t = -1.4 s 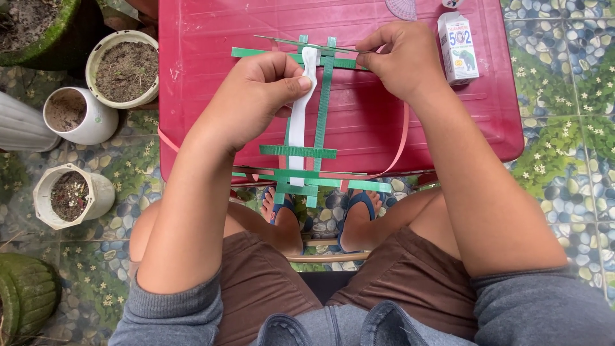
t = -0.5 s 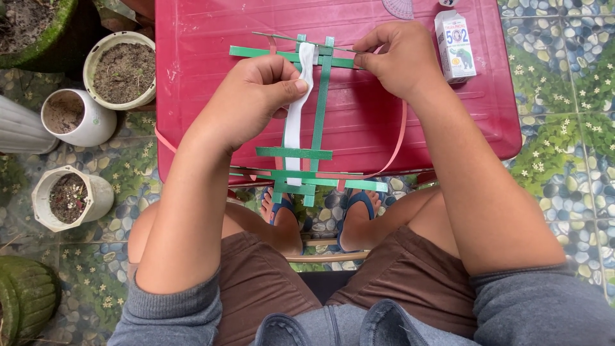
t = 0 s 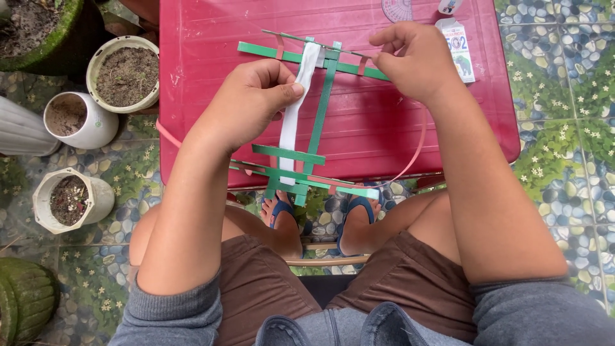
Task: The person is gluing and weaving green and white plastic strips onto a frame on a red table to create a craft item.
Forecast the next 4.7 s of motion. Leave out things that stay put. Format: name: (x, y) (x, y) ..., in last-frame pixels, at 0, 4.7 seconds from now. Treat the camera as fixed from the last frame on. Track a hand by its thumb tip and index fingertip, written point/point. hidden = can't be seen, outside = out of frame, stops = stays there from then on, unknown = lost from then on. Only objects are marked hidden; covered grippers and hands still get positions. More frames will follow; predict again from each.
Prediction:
left hand: (300, 87)/(290, 97) (277, 82)/(250, 91)

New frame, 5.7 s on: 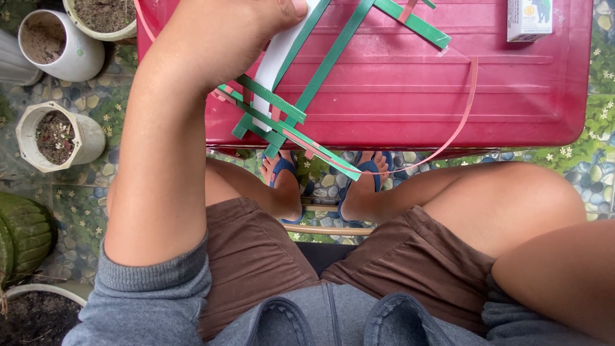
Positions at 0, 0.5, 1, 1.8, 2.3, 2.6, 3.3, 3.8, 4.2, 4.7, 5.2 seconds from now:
green, white and pink plastic strip frame: (310, 61) (311, 61) (310, 59) (313, 57) (316, 52) stops
left hand: (291, 8)/(255, 14) (301, 4)/(282, 19) (304, 6)/(294, 13) (301, 7)/(293, 19) (301, 7)/(291, 22) (300, 7)/(291, 21) (302, 10)/(292, 25) stops

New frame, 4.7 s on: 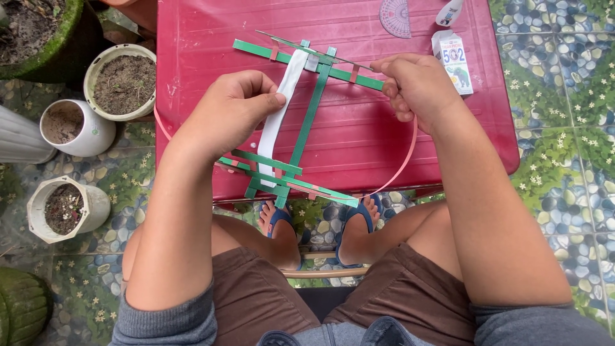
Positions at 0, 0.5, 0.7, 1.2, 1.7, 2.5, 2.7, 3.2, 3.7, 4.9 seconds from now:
green, white and pink plastic strip frame: (294, 122) (295, 122) (295, 122) (295, 122) (294, 121) (295, 122) (295, 121) (293, 124) (292, 123) (282, 129)
left hand: (280, 97)/(274, 108) (281, 97)/(275, 108) (282, 97)/(276, 108) (281, 98)/(275, 109) (282, 100)/(276, 109) (282, 102)/(274, 111) (282, 102)/(276, 111) (283, 102)/(280, 113) (279, 97)/(278, 107) (253, 55)/(267, 76)
right hand: (388, 67)/(370, 65) (387, 68)/(368, 64) (388, 70)/(368, 65) (389, 71)/(368, 65) (387, 69)/(369, 65) (392, 72)/(370, 66) (392, 71)/(370, 63) (387, 66)/(374, 62) (377, 56)/(372, 40) (347, 72)/(344, 69)

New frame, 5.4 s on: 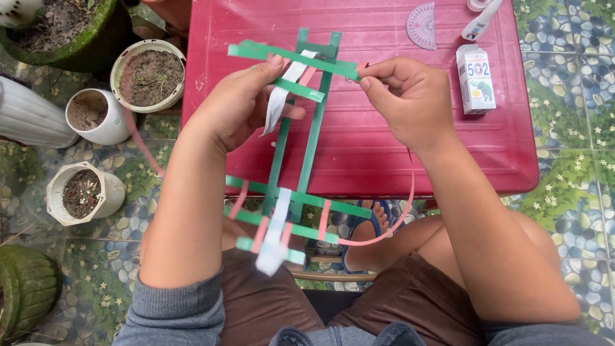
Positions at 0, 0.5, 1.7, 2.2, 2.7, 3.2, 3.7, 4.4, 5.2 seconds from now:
green, white and pink plastic strip frame: (296, 144) (298, 150) (290, 153) (287, 146) (271, 133) (273, 132) (261, 129) (267, 129) (259, 125)
left hand: (284, 59)/(298, 77) (294, 61)/(327, 65) (292, 89)/(314, 49) (280, 79)/(303, 42) (244, 55)/(265, 23) (250, 55)/(268, 22) (231, 47)/(246, 13) (253, 54)/(267, 16) (216, 45)/(240, 12)
right hand: (363, 78)/(359, 71) (377, 65)/(373, 64) (455, 100)/(439, 169) (427, 147)/(401, 165) (446, 163)/(395, 157) (437, 159)/(400, 153) (421, 169)/(397, 153) (448, 173)/(425, 169) (424, 171)/(400, 186)

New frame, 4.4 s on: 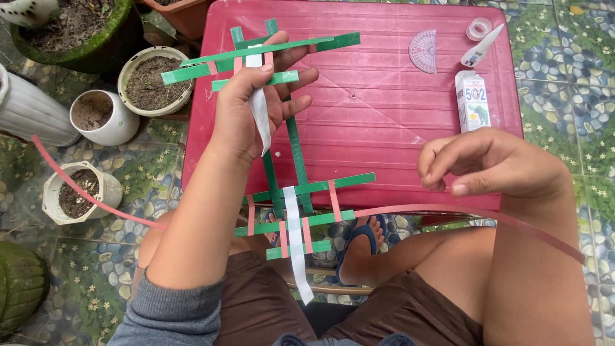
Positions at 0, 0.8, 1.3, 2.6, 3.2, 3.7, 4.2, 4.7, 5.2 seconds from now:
green, white and pink plastic strip frame: (279, 139) (271, 134) (277, 134) (339, 156) (348, 162) (344, 165) (343, 165) (344, 169) (337, 172)
left hand: (271, 68)/(286, 35) (237, 58)/(261, 29) (248, 58)/(268, 28) (346, 136)/(359, 68) (379, 161)/(372, 81) (360, 98)/(360, 92) (368, 104)/(369, 98) (367, 109)/(366, 102) (361, 110)/(358, 108)
right hand: (451, 190)/(429, 185) (426, 187)/(403, 201) (435, 195)/(418, 192) (430, 90)/(422, 66) (432, 91)/(428, 59) (418, 92)/(416, 72) (398, 99)/(407, 89) (400, 99)/(403, 97) (402, 98)/(399, 102)

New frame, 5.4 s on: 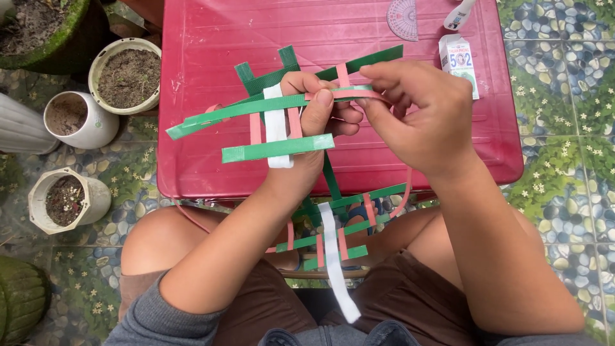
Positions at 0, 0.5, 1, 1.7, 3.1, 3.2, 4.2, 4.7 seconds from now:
green, white and pink plastic strip frame: (306, 161) (278, 135) (284, 69) (275, 42) (254, 58) (254, 59) (254, 62) (255, 64)
left hand: (326, 92)/(321, 90) (332, 87)/(321, 81) (366, 62)/(365, 48) (348, 113)/(350, 94) (315, 90)/(352, 53) (310, 91)/(344, 66) (322, 79)/(337, 87) (324, 91)/(339, 90)
right hand: (365, 91)/(365, 76) (378, 112)/(367, 116) (396, 101)/(385, 96) (368, 85)/(358, 90) (356, 109)/(350, 118) (354, 112)/(350, 125) (367, 106)/(362, 116) (361, 112)/(360, 126)

